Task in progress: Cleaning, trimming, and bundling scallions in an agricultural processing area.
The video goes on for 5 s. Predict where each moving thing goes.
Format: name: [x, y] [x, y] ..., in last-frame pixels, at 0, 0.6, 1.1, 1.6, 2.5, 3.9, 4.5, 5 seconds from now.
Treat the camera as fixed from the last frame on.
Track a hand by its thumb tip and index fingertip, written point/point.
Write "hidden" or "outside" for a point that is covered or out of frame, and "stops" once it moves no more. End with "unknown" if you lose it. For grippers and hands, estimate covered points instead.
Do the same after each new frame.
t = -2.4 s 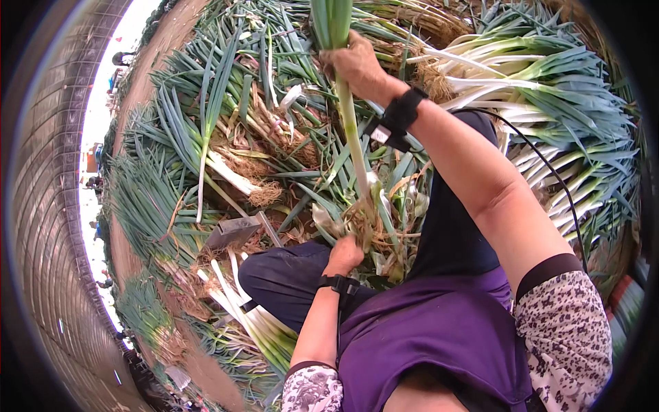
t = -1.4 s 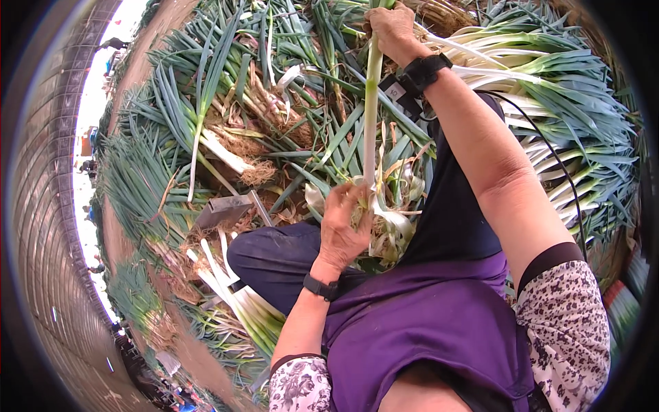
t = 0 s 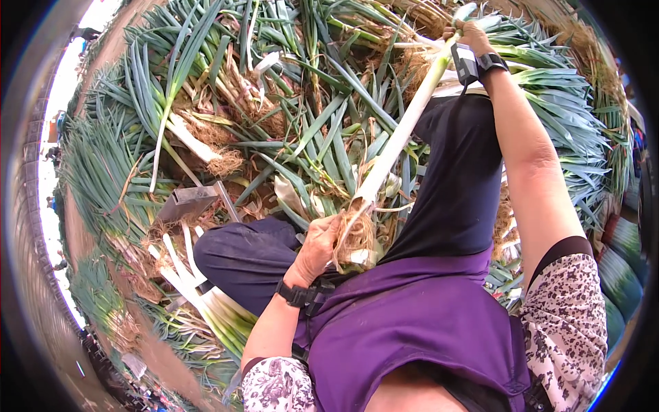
long scallion with white stalk: [432, 80] [426, 67] [424, 77] [404, 43] [191, 94] stops
slender scallion with forked leaves: [312, 41] [312, 41] [312, 41] [312, 41] [307, 60] [343, 105] [331, 87] [324, 73]
left hand: [352, 227]/[360, 217] [344, 186]/[311, 161] [343, 177]/[340, 172] [356, 176]/[338, 165] [289, 122]/[288, 126] [323, 122]/[340, 125] [326, 117]/[335, 115] [334, 123]/[339, 117]
right hand: [456, 18]/[454, 20] [469, 37]/[473, 31] [468, 37]/[470, 32] outside [313, 121]/[315, 122] [329, 91]/[333, 98] [318, 71]/[319, 71] [312, 70]/[316, 70]

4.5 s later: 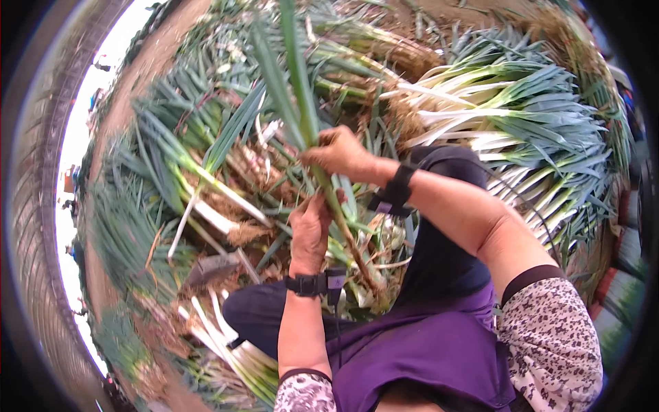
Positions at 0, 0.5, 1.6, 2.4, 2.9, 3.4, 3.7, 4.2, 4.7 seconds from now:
slender scallion with forked leaves: [317, 167] [314, 153] [311, 156] [309, 201] [307, 204] [306, 183] [312, 185] [293, 192] [307, 198]
left hand: [318, 196]/[326, 191] [327, 197]/[331, 191] [308, 228]/[314, 236] [340, 212]/[342, 214] [321, 222]/[328, 218] [347, 251]/[343, 268] [335, 208]/[317, 204] [328, 214]/[317, 215] [315, 212]/[311, 211]
right hand: [302, 157]/[304, 155] [297, 156]/[301, 154] [298, 140]/[301, 140] [298, 165]/[303, 166] [288, 174]/[287, 180] [280, 152]/[281, 155] [287, 165]/[286, 159] [286, 190]/[279, 168] [288, 183]/[296, 173]

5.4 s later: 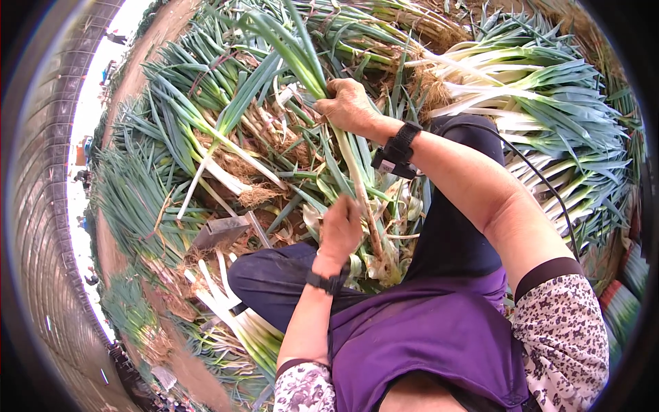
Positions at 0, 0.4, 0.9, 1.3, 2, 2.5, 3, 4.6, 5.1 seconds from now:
slender scallion with forked leaves: [336, 124] [331, 116] [332, 120] [334, 126] [365, 102] [358, 118] [395, 101] [408, 79] [427, 89]
left hand: [358, 209]/[353, 213] [341, 168]/[337, 166] [349, 161]/[350, 162] [355, 166]/[348, 168] [362, 228]/[361, 235] [341, 154]/[347, 154] [385, 212]/[377, 218] [344, 261]/[344, 278] [404, 205]/[393, 199]
right hand: [317, 104]/[324, 97] [315, 87]/[309, 92] [312, 84]/[301, 92] [312, 88]/[302, 92] [360, 42]/[348, 49] [351, 64]/[338, 70] [407, 36]/[396, 43] [436, 33]/[434, 35] [420, 18]/[414, 16]

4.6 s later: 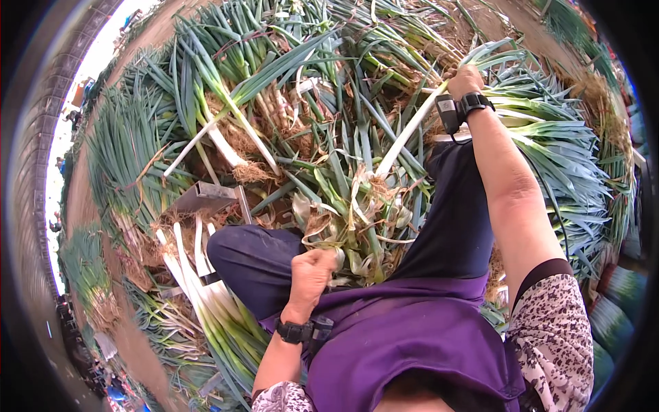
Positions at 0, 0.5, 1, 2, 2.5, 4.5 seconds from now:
slender scallion with forked leaves: [432, 100] [453, 112] [75, 280] hidden hidden hidden
heap of stripped scallion leaves: [345, 185] [345, 185] [345, 185] [363, 220] [368, 224] hidden
thick scallion bundle with pink ties: [386, 57] [386, 57] [386, 57] [386, 57] [386, 57] [403, 57]
left hand: [343, 247]/[337, 266] [411, 207]/[401, 200] [151, 308]/[154, 307] [352, 226]/[343, 229] [339, 230]/[340, 239] [410, 160]/[405, 164]
right hand: [471, 67]/[469, 68] [462, 50]/[457, 47] [195, 131]/[193, 117] [418, 217]/[420, 211] [400, 275]/[402, 273] [452, 94]/[448, 88]

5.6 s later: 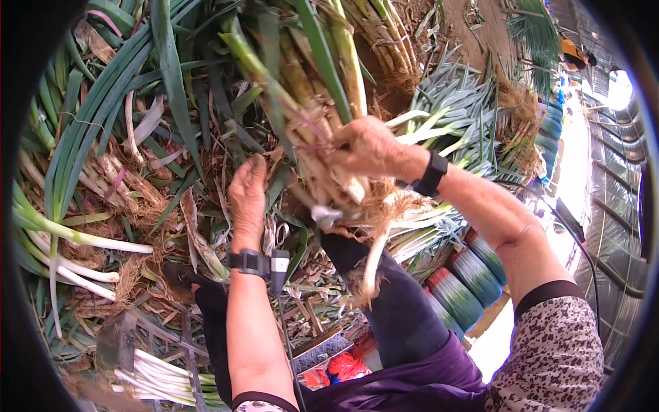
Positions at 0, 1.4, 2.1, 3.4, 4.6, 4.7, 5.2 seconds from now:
thick scallion bundle with pink ties: [293, 82] [229, 158] [87, 120] [112, 127] [103, 149] stops
tied bundle of brown-stalked scallions: [381, 31] [381, 31] [381, 31] outside [252, 116] stops
left hand: [261, 160]/[263, 162] [304, 314]/[281, 306] [174, 196]/[133, 201] [184, 191]/[134, 202] [280, 254]/[273, 245] [300, 254]/[289, 243] [294, 256]/[283, 253]
right hand: [336, 155]/[338, 153] [265, 131]/[288, 153] [365, 104]/[367, 102] [386, 57]/[382, 48] [290, 113]/[288, 91] [281, 94]/[289, 77] [283, 109]/[287, 97]

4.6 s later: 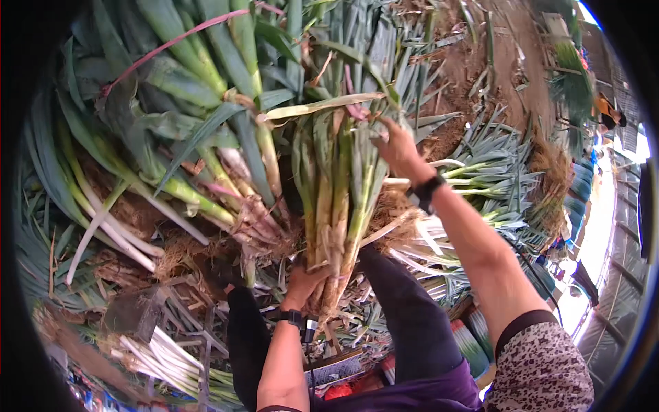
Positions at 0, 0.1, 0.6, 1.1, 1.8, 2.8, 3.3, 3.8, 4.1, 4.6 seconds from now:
thick scallion bundle with pink ties: [206, 129] [206, 129] [206, 129] [206, 129] [199, 106] [225, 150] stops
tied bundle of brown-stalked scallions: [345, 144] [347, 144] [349, 151] [341, 169] hidden [300, 144] [377, 160] [346, 181] stops
left hand: [336, 268]/[330, 259] [354, 271]/[344, 261] [349, 271]/[338, 267] [344, 290]/[325, 281] [282, 297]/[246, 280] [258, 275]/[244, 262] [336, 249]/[329, 229] [375, 409]/[365, 379] [363, 395]/[354, 396] [336, 365]/[330, 354]
right hand: [377, 151]/[378, 132] [368, 132]/[375, 118] [374, 146]/[376, 136] [385, 147]/[390, 154] [202, 154]/[169, 100] [318, 166]/[337, 149] [370, 199]/[373, 189] [384, 377]/[382, 355] [381, 372]/[376, 350] [388, 332]/[400, 320]

